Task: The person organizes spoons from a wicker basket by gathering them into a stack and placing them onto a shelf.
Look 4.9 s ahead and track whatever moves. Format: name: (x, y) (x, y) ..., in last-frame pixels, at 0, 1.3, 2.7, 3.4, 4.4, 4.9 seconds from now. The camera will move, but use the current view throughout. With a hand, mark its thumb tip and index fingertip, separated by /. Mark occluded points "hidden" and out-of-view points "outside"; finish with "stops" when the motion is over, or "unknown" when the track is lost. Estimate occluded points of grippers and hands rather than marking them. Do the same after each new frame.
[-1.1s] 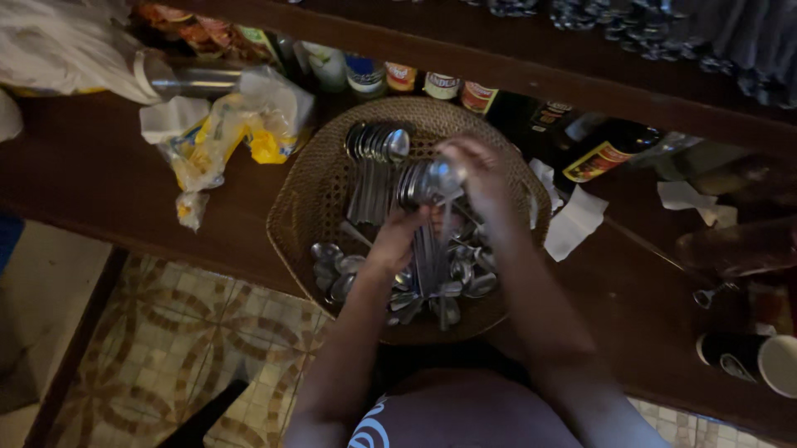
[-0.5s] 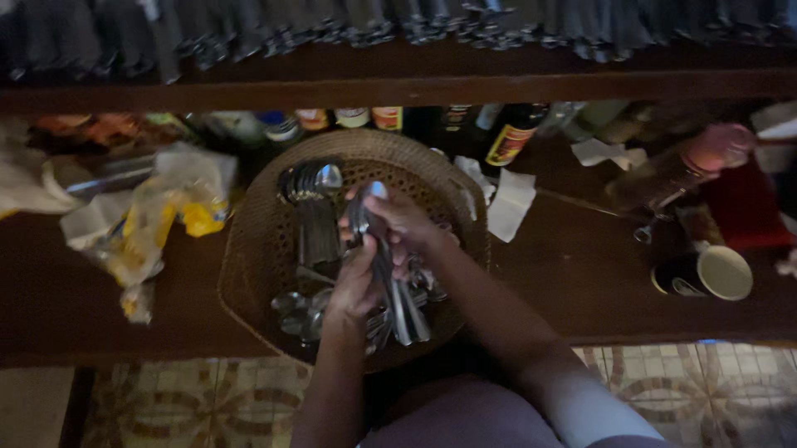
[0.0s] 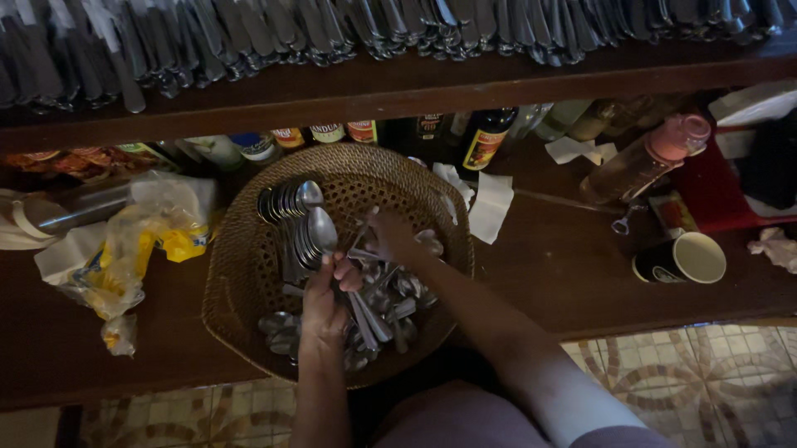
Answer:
bunch of nested metal spoons: (331, 268) (321, 262) (359, 279) (384, 267) (376, 253) (338, 230)
left hand: (323, 253)/(339, 255) (315, 254)/(332, 253) (368, 278)/(373, 277) (398, 289)/(398, 285) (389, 294)/(375, 272) (336, 257)/(337, 256)
right hand: (353, 229)/(351, 220) (353, 320)/(337, 302) (363, 261)/(346, 182) (372, 230)/(373, 221) (357, 242)/(370, 257) (339, 222)/(346, 213)

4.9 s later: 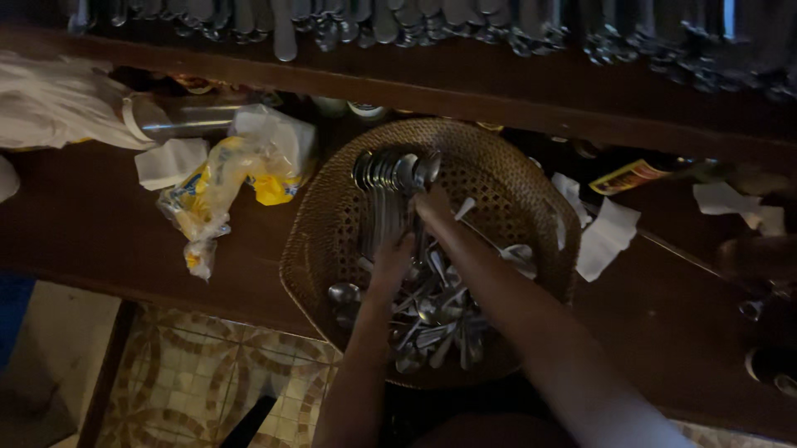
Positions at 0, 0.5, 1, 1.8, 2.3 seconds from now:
bunch of nested metal spoons: (416, 205) (410, 191) (411, 186) (420, 198) (420, 198)
left hand: (410, 235)/(409, 232) (416, 236)/(400, 208) (425, 246)/(411, 210) (399, 259)/(392, 237) (422, 252)/(421, 259)
right hand: (416, 195)/(425, 186) (411, 178)/(409, 177) (407, 188)/(418, 182) (495, 259)/(489, 254) (498, 256)/(488, 247)

